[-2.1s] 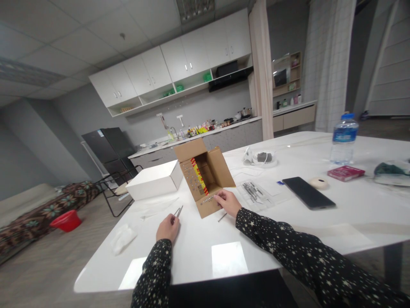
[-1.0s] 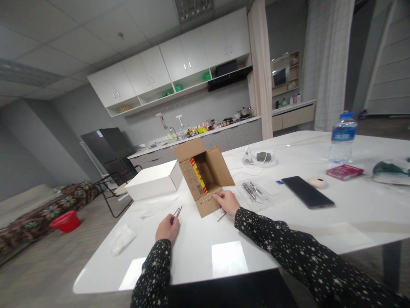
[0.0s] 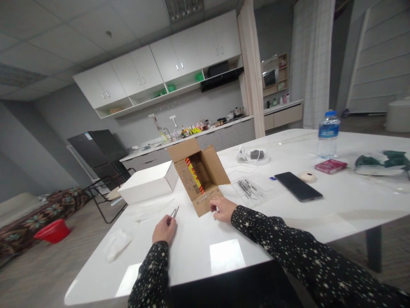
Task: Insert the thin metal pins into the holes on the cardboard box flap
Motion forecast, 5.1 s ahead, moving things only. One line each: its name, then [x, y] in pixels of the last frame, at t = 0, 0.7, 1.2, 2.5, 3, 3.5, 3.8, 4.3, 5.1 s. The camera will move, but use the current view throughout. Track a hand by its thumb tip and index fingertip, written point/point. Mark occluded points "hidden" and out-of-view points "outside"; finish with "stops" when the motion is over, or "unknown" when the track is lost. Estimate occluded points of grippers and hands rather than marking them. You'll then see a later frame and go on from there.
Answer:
right hand: [217, 214]/[213, 213] [214, 217]/[214, 216] [215, 204]/[214, 203] [217, 193]/[219, 191] [216, 193]/[218, 191] [214, 192]/[215, 191] [211, 193]/[212, 191] stops

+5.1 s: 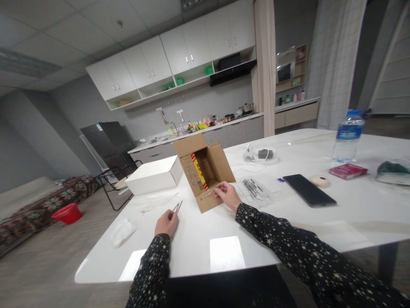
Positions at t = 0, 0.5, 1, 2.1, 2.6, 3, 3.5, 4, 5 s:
right hand: [215, 189]/[218, 189] [216, 189]/[218, 190] [213, 200]/[208, 192] [213, 203]/[208, 194] [213, 204]/[209, 195] stops

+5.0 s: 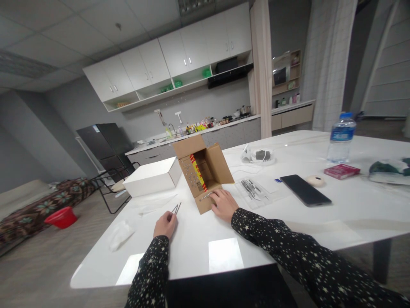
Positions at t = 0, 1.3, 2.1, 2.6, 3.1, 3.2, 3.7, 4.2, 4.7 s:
right hand: [214, 205]/[210, 198] [216, 198]/[213, 192] [214, 195]/[213, 193] stops

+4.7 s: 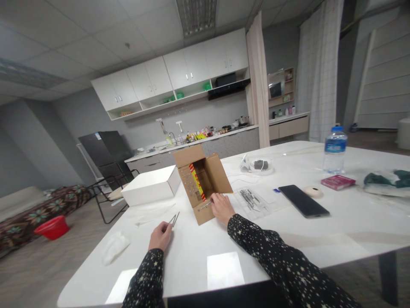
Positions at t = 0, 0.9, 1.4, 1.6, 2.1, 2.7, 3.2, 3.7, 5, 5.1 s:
thin metal pin: [211, 200] [208, 201] [208, 201] [208, 202] [207, 201] [205, 201] [197, 225] [200, 235] stops
right hand: [214, 203]/[212, 202] [211, 203]/[210, 203] [211, 203]/[209, 203] [210, 203]/[209, 203] [210, 202]/[207, 202] [208, 201]/[205, 201] [199, 225]/[196, 227] [201, 239]/[197, 240] stops

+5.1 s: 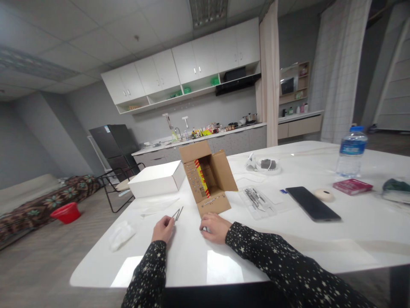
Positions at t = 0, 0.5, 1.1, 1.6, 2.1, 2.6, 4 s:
right hand: [204, 233]/[202, 233] [205, 222]/[203, 222] [214, 204]/[212, 198] [216, 205]/[215, 201] [214, 204]/[214, 200] [214, 202]/[215, 200] [216, 198]/[214, 197]

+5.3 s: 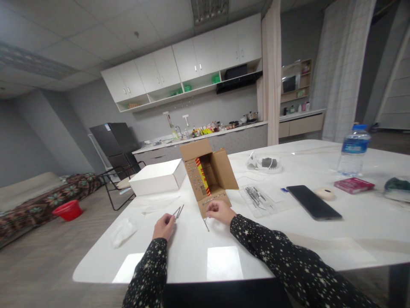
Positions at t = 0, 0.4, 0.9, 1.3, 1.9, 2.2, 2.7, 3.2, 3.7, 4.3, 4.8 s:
right hand: [207, 214]/[208, 213] [208, 224]/[206, 224] [209, 232]/[207, 231] [207, 227]/[206, 227] [212, 208]/[212, 195] [212, 206]/[213, 195] [211, 208]/[210, 200] [211, 208]/[210, 201] [212, 204]/[211, 201] stops

